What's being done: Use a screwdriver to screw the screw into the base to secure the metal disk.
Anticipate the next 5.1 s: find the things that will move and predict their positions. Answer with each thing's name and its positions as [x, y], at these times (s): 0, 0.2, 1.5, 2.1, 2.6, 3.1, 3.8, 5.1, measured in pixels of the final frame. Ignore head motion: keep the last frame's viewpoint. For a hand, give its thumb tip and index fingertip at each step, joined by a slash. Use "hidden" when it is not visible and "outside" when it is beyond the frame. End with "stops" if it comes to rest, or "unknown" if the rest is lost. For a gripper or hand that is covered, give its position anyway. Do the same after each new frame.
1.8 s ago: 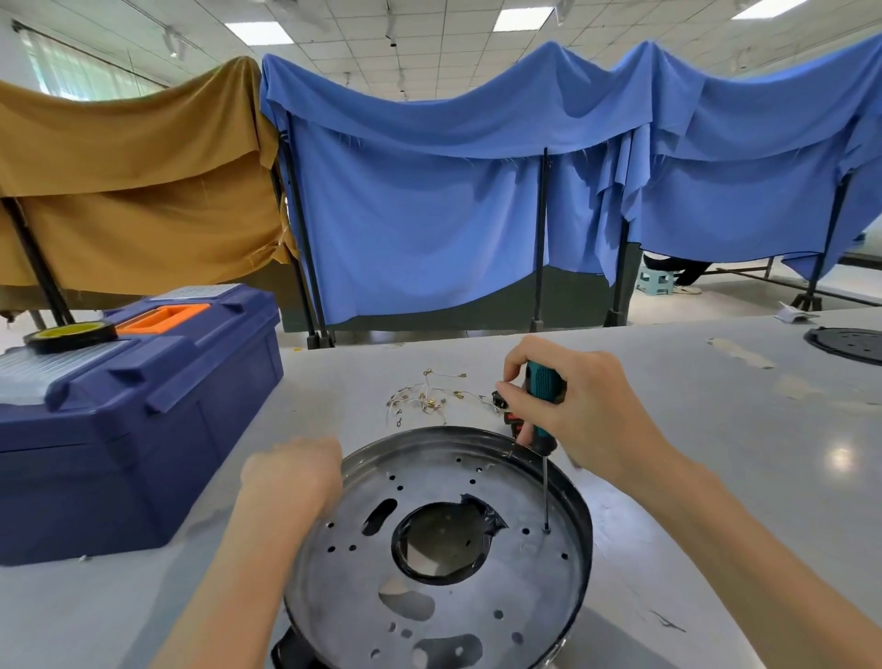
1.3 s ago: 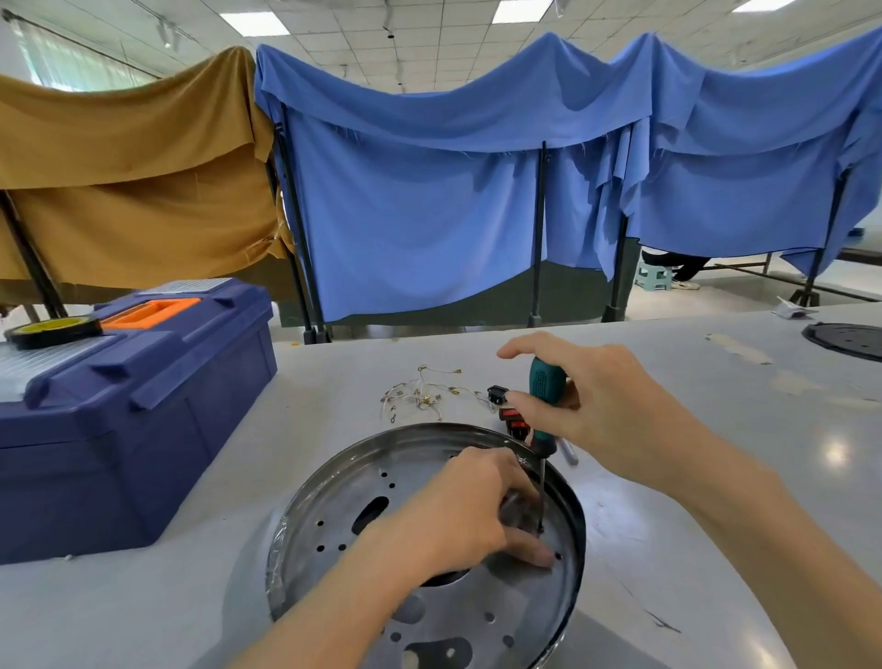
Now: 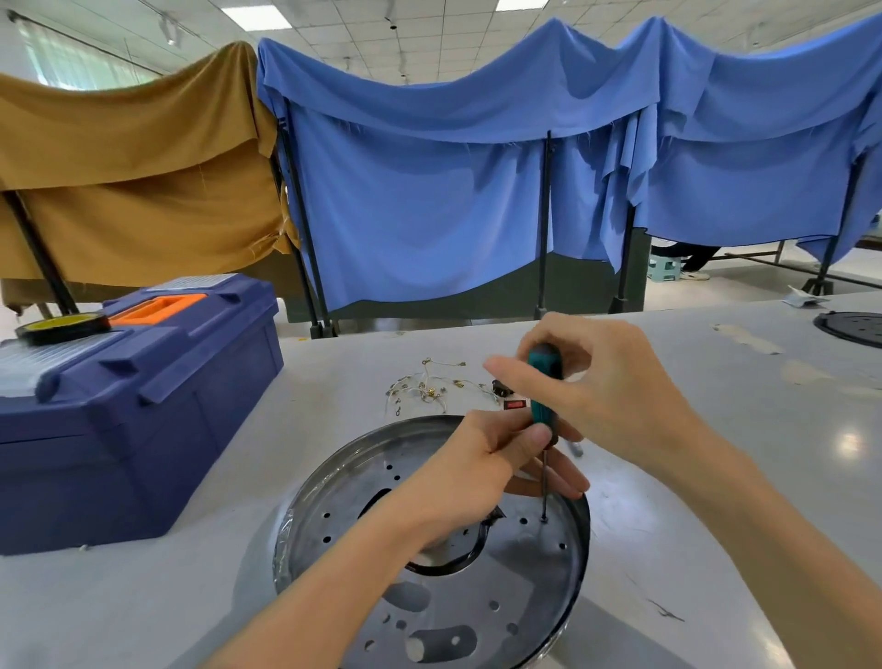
teal-handled screwdriver: [544, 425] [537, 426] [537, 445] [550, 441] [548, 441] [536, 438] [637, 462] [627, 541]
slim silver precision screwdriver: [575, 447] [575, 447] [575, 447] [575, 447] [575, 447] [575, 447] [575, 447] [557, 379]
left hand: [543, 425]/[575, 441] [540, 423]/[569, 434] [552, 544]/[546, 484] [573, 415]/[578, 400] [564, 429]/[577, 429] [561, 431]/[571, 424] [559, 532]/[545, 475] [558, 554]/[542, 503]
right hand: [490, 363]/[519, 365] [515, 376]/[501, 335] [516, 395]/[529, 363] [479, 360]/[575, 380] [495, 378]/[570, 373] [495, 370]/[562, 368] [601, 383]/[627, 424] [564, 369]/[563, 372]

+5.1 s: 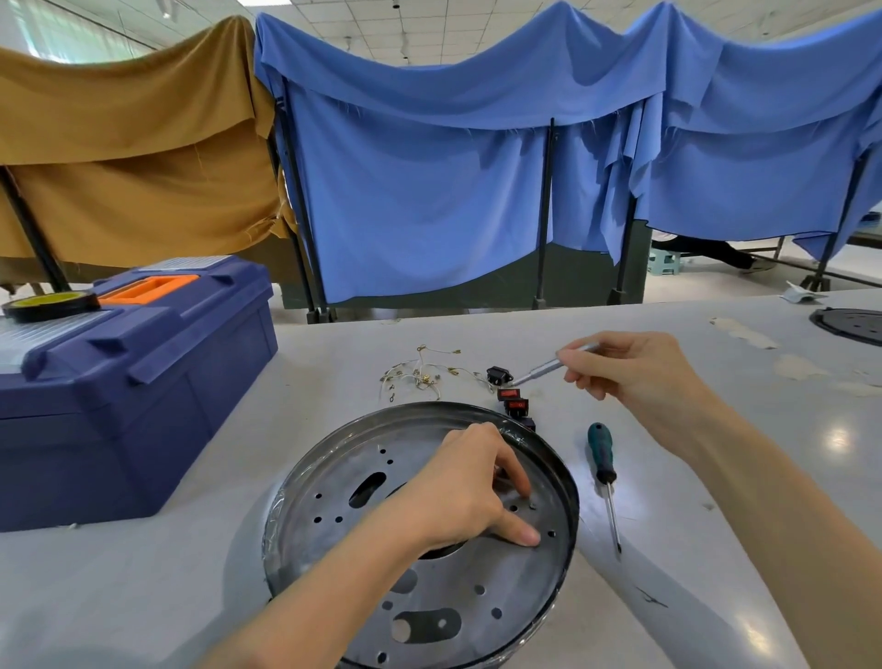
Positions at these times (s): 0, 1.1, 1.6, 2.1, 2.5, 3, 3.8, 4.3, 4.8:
slim silver precision screwdriver: [551, 366] [545, 449] [542, 456] [534, 455] [540, 450] [540, 454] [536, 453] [603, 407] [575, 429]
left hand: [547, 540]/[533, 490] [544, 543]/[531, 495] [539, 526]/[531, 469] [551, 480]/[549, 474] [522, 474]/[546, 485] [503, 476]/[544, 487] [519, 476]/[544, 476] [494, 477]/[536, 469] [467, 460]/[505, 456]
right hand: [559, 357]/[558, 361] [538, 417]/[534, 432] [518, 440]/[533, 443] [502, 436]/[545, 450] [515, 416]/[541, 434] [509, 411]/[562, 437] [499, 414]/[560, 441] [596, 343]/[593, 393] [541, 409]/[553, 443]

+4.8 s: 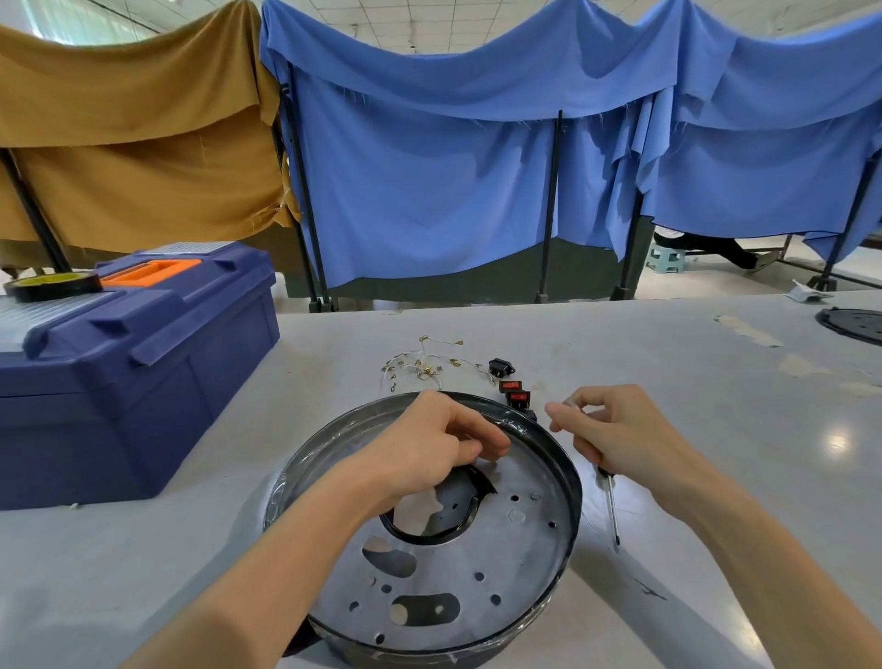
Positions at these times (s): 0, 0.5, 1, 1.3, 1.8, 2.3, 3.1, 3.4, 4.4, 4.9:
slim silver precision screwdriver: [579, 418] [564, 439] [568, 424] [565, 429] [568, 430] [568, 431] [605, 517] [602, 520] [597, 521] [593, 425]
perforated metal disk: [423, 519] [423, 519] [421, 501] [414, 503] stops
left hand: [468, 449]/[506, 446] [500, 471]/[517, 460] [544, 473]/[539, 485] [536, 485]/[546, 475] [521, 469]/[511, 468] [518, 461]/[508, 467] [516, 468]/[521, 465] [520, 463]/[524, 465] [526, 451]/[515, 457] [511, 399]/[523, 409]
right hand: [544, 400]/[555, 434] [542, 450]/[529, 460] [548, 439]/[550, 451] [532, 433]/[543, 465] [526, 422]/[574, 462] [532, 424]/[570, 459] [540, 424]/[539, 459] [529, 422]/[567, 454] [529, 421]/[567, 455] [539, 389]/[535, 410]

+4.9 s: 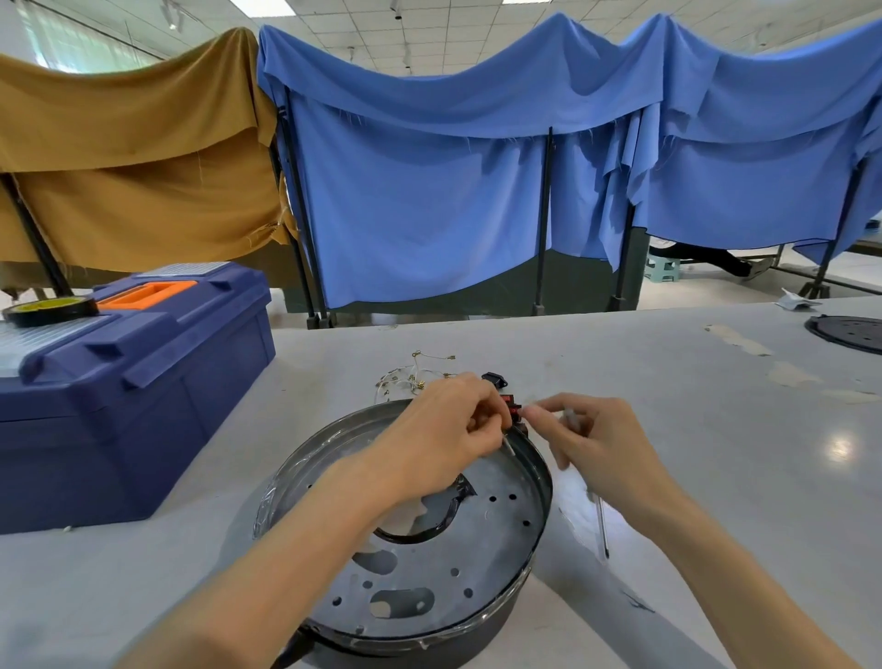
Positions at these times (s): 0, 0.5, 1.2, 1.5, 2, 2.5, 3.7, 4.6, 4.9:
slim silver precision screwdriver: [577, 439] [583, 436] [580, 438] [580, 439] [575, 433] [567, 434] [549, 454] [563, 464] [562, 463]
perforated metal disk: [402, 519] [402, 519] [382, 510] [380, 523] [379, 527] [379, 527] [377, 525] [380, 517] [379, 509]
round black plastic base: [402, 548] [402, 548] [387, 555] stops
left hand: [497, 414]/[509, 424] [505, 446]/[469, 441] [466, 489]/[422, 496] [467, 501]/[417, 503] [485, 415]/[490, 405] [485, 422]/[487, 430] [501, 450]/[516, 451] [565, 476]/[516, 505] [537, 542]/[524, 508]
right hand: [523, 405]/[522, 424] [527, 425]/[543, 434] [525, 428]/[539, 437] [525, 425]/[534, 432] [518, 427]/[529, 435] [511, 414]/[526, 439] [510, 445]/[497, 442] [514, 446]/[503, 444] [515, 448]/[504, 444]

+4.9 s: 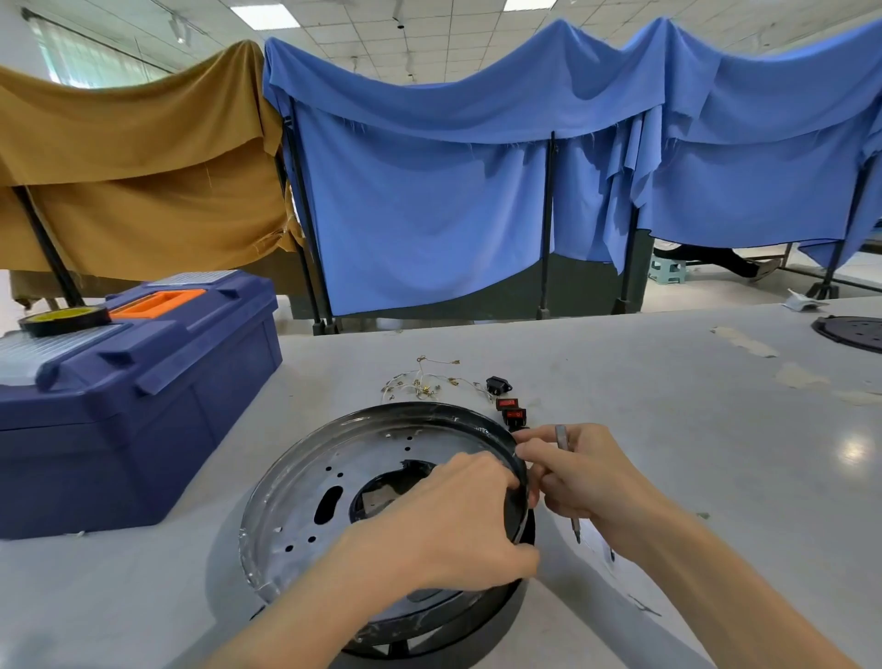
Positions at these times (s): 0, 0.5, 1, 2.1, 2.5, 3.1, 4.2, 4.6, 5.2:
slim silver precision screwdriver: [566, 466] [594, 471] [576, 484] [574, 483] [568, 470] [572, 473] [597, 547] [597, 550] [587, 554]
perforated metal disk: [384, 512] [381, 475] [380, 479] [393, 489] [409, 509] [408, 524] [398, 533] [396, 532] [377, 542]
left hand: [542, 545]/[528, 511] [515, 486]/[512, 472] [505, 500]/[503, 483] [519, 515]/[518, 501] [522, 557]/[516, 540] [571, 565]/[522, 553] [536, 551]/[538, 470] [539, 556]/[537, 493] [516, 569]/[513, 486]
right hand: [519, 452]/[509, 447] [550, 442]/[539, 454] [527, 472]/[537, 498] [528, 478]/[533, 499] [552, 485]/[551, 494] [515, 436]/[581, 467] [507, 429]/[533, 485] [503, 433]/[532, 485] [496, 433]/[519, 493]

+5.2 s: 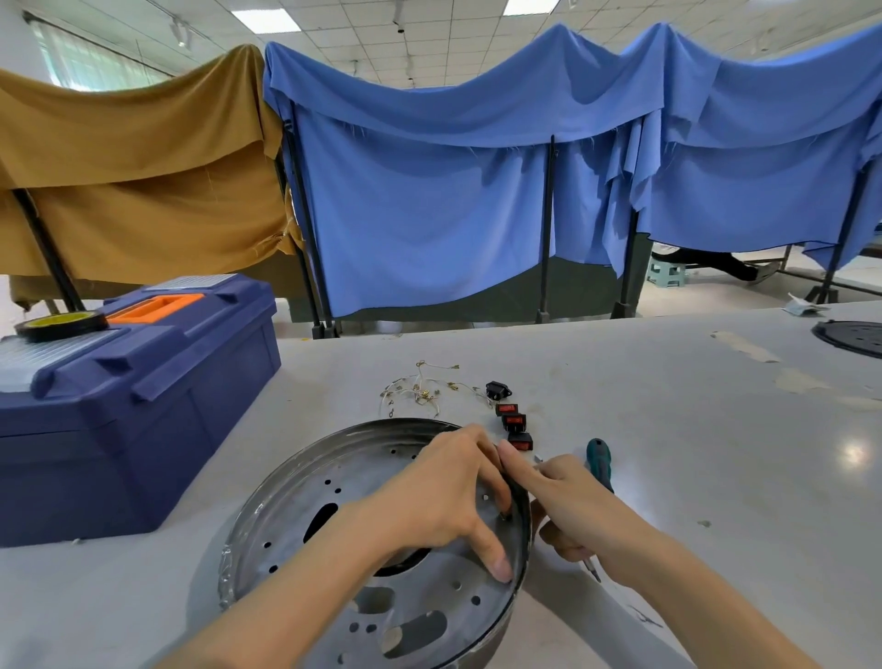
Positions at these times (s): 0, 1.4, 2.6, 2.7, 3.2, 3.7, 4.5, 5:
slim silver precision screwdriver: [588, 564] [517, 450] [511, 465] [512, 464] [508, 468] [503, 456] [499, 472] [490, 468]
left hand: [516, 580]/[514, 494] [501, 565]/[487, 505] [505, 562]/[492, 509] [505, 562]/[492, 509] [507, 560]/[495, 509] [503, 506]/[493, 478] [517, 502]/[515, 490] [520, 507]/[510, 492]
right hand: [497, 441]/[519, 501] [516, 400]/[498, 442] [504, 422]/[504, 451] [507, 423]/[505, 449] [491, 434]/[501, 460] [447, 447]/[512, 466] [470, 439]/[502, 449] [469, 435]/[479, 439]

